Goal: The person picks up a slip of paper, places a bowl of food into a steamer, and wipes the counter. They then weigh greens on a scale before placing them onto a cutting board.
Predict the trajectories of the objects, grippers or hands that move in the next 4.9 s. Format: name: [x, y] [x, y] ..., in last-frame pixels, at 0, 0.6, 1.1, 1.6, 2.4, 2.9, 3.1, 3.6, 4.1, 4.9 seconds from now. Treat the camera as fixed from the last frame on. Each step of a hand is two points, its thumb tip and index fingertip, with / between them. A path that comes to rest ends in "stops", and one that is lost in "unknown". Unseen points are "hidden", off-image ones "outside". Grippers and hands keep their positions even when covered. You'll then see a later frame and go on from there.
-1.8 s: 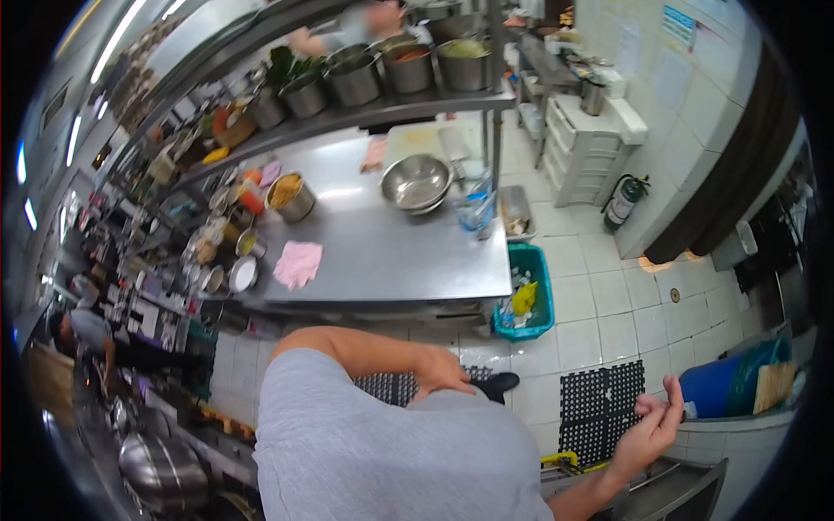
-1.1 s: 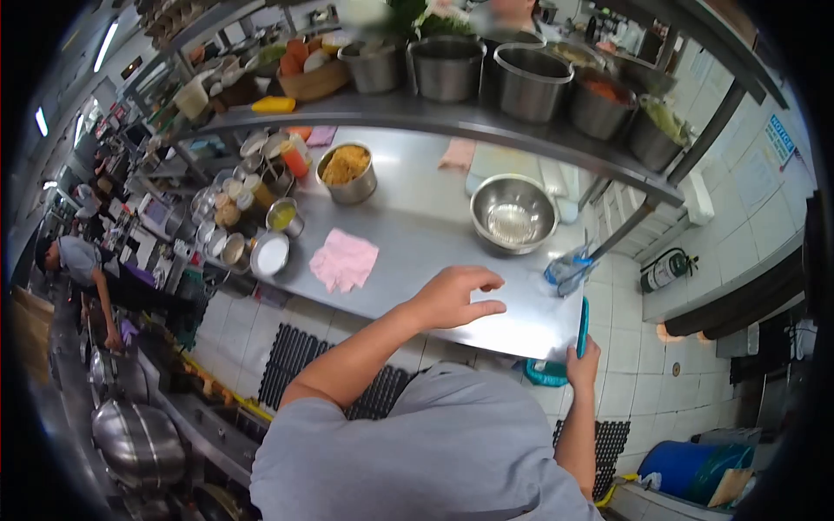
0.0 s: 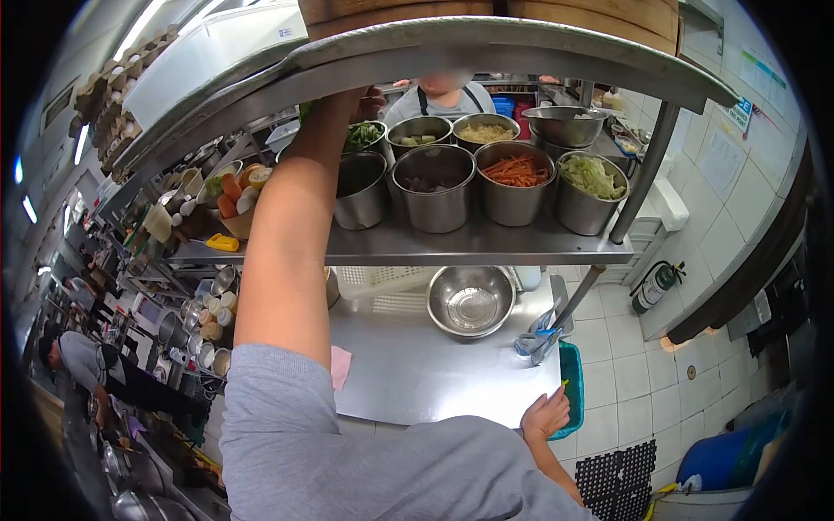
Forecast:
white paper slip: hidden hidden hidden hidden [473, 398] [446, 403] stops
bunch of leafy greens: hidden [384, 290] [384, 290] [384, 290] [384, 290] [393, 292] [396, 298] [380, 299] [365, 287] [372, 281]
left hand: [380, 77]/[380, 85] [366, 84]/[365, 92] [358, 73]/[361, 77] [360, 73]/[362, 81] [455, 388]/[465, 382] [389, 280]/[402, 261] [380, 298]/[408, 268] [391, 288]/[392, 268] [374, 269]/[373, 257] [395, 286]/[385, 266]
right hand: [545, 397]/[565, 388] [544, 397]/[564, 387] [544, 396]/[563, 387] [545, 395]/[563, 386] [473, 392]/[477, 361] [482, 395]/[487, 384] [503, 412]/[507, 406] [504, 410]/[509, 403] [499, 410]/[503, 402] [526, 405]/[533, 410]

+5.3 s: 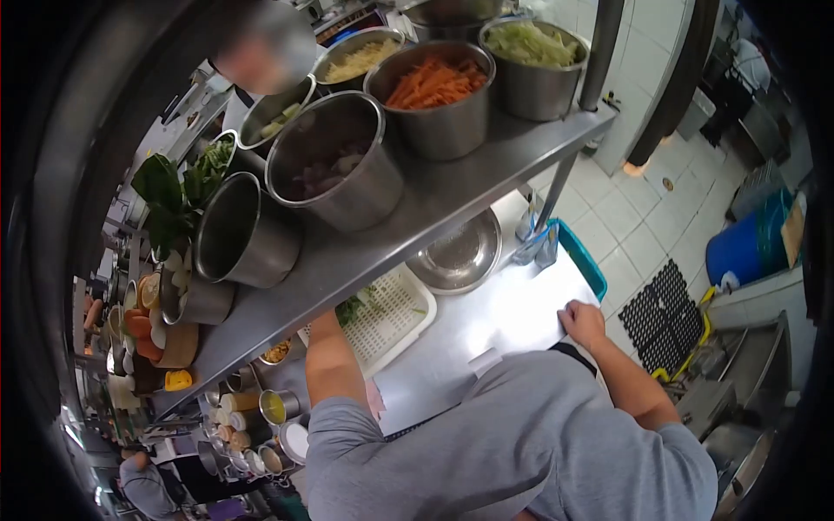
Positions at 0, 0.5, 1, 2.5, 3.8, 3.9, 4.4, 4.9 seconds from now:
white paper slip: [485, 361] [485, 361] [485, 361] hidden hidden hidden [323, 296] [362, 294]
bunch of leafy greens: [351, 309] [346, 312] [348, 306] [344, 303] [323, 300] [320, 302] hidden hidden
left hand: [354, 273]/[337, 260] [341, 289]/[333, 275] [342, 282]/[330, 267] [320, 244]/[324, 239] [274, 261]/[281, 248] [271, 265]/[279, 251] [319, 295]/[322, 288] [368, 309]/[369, 301]

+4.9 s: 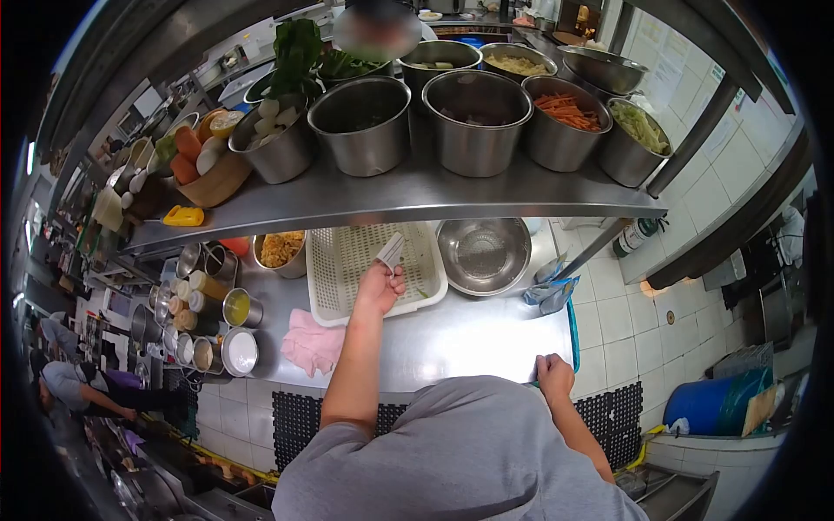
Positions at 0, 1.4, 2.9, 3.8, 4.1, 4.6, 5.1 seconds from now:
white paper slip: [391, 249] [433, 247] [385, 248] stops
left hand: [390, 264]/[395, 257] [424, 259]/[433, 250] [486, 333]/[480, 312] [410, 418]/[400, 405] [339, 456]/[331, 445] [254, 456]/[252, 450] [182, 447]/[181, 444]
right hand: [541, 358]/[547, 366] [541, 358]/[548, 366] [539, 359]/[546, 370] [432, 399]/[438, 397] [299, 353]/[302, 342] [289, 254]/[295, 252] [287, 236]/[289, 231]

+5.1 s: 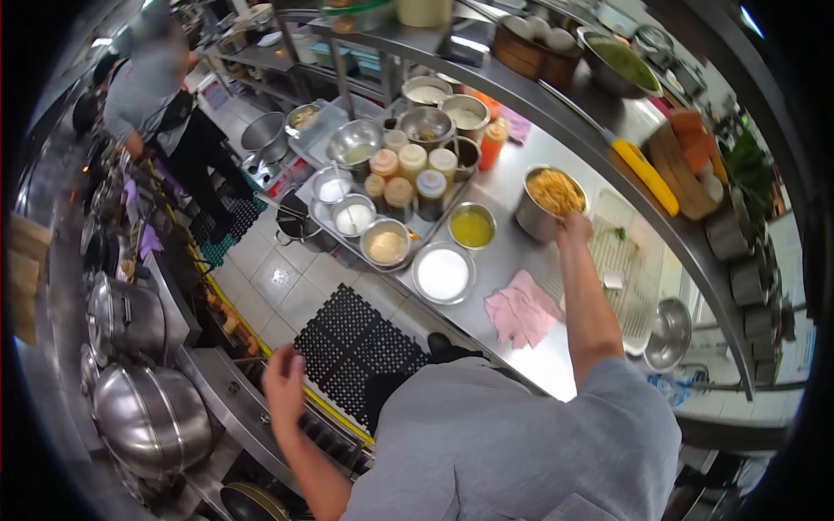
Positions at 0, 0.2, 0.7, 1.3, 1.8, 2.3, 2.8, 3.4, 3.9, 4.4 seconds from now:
steel bowl of yellow-orange food: [551, 201] [555, 208] [431, 224] [106, 324] [108, 422] [136, 437] [125, 431] hidden hidden hidden
domed steel steamer lid: [137, 417] [137, 417] [134, 417] [118, 437] [119, 458] [117, 456] [117, 429] [134, 421] [143, 433] [143, 433]
left hand: [299, 359]/[292, 347] [184, 365]/[178, 356] [85, 404]/[85, 405] [87, 458]/[87, 454] unknown
right hand: [569, 209]/[571, 206] [576, 227]/[577, 224] [482, 257]/[481, 249] [114, 299]/[112, 297] [107, 399]/[104, 392] [129, 413]/[129, 411] [122, 380]/[122, 377] [433, 408]/[438, 408] [436, 393]/[437, 382] [527, 470]/[528, 467]

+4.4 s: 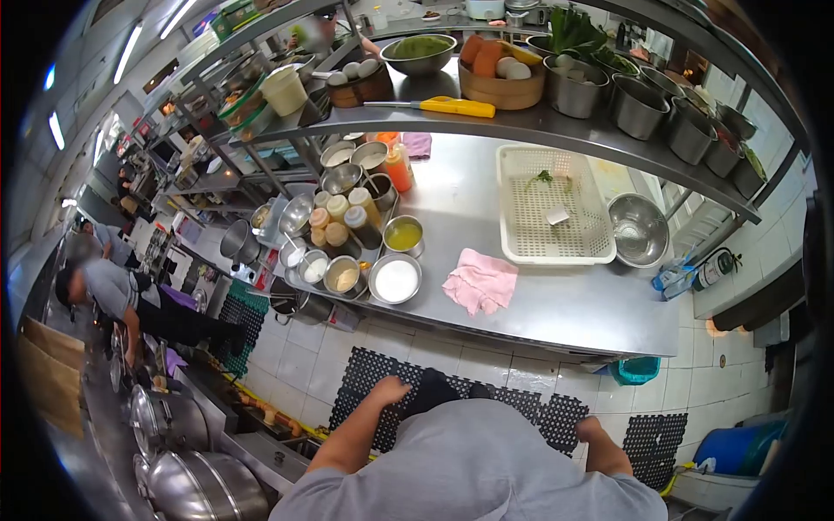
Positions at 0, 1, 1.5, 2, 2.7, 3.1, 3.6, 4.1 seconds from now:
left hand: [411, 388]/[399, 392] [483, 294]/[481, 263] [481, 292]/[480, 262] [487, 288]/[484, 258] [499, 292]/[491, 263] [503, 290]/[495, 265] stops
right hand: [580, 436]/[580, 433] [516, 383]/[525, 382] [507, 391]/[515, 394] [505, 381]/[512, 385] [537, 409]/[545, 407] [552, 436]/[557, 438] [565, 428]/[568, 429] [570, 421]/[572, 420]

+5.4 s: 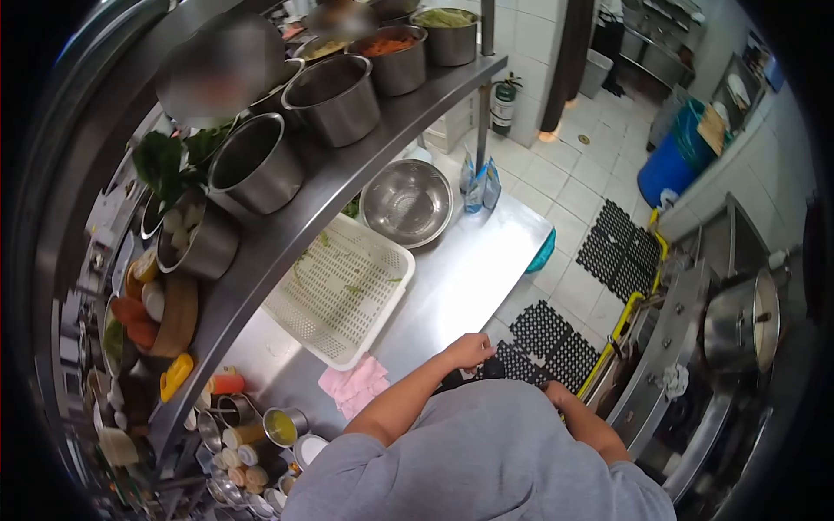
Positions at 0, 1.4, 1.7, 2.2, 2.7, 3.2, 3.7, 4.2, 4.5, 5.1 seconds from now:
bunch of leafy greens: [352, 206] [352, 206] [352, 206] [352, 206] [352, 206] [352, 206] [352, 206] [352, 206] [345, 205] [346, 224]
left hand: [495, 351]/[486, 354] [547, 300]/[534, 304] [569, 266]/[558, 273] [581, 192]/[573, 197] [567, 171]/[563, 180] [544, 178]/[540, 187] [479, 125]/[477, 135] [370, 119]/[373, 136] [329, 149]/[344, 177] [338, 170]/[337, 183]
right hand: [535, 394]/[539, 391] [614, 335]/[615, 338] [640, 270]/[641, 276] [644, 218]/[645, 225] [632, 159]/[636, 161] [533, 108]/[530, 111] [473, 92]/[470, 99] [427, 85]/[426, 92] [398, 87]/[397, 93] [358, 95]/[359, 98]

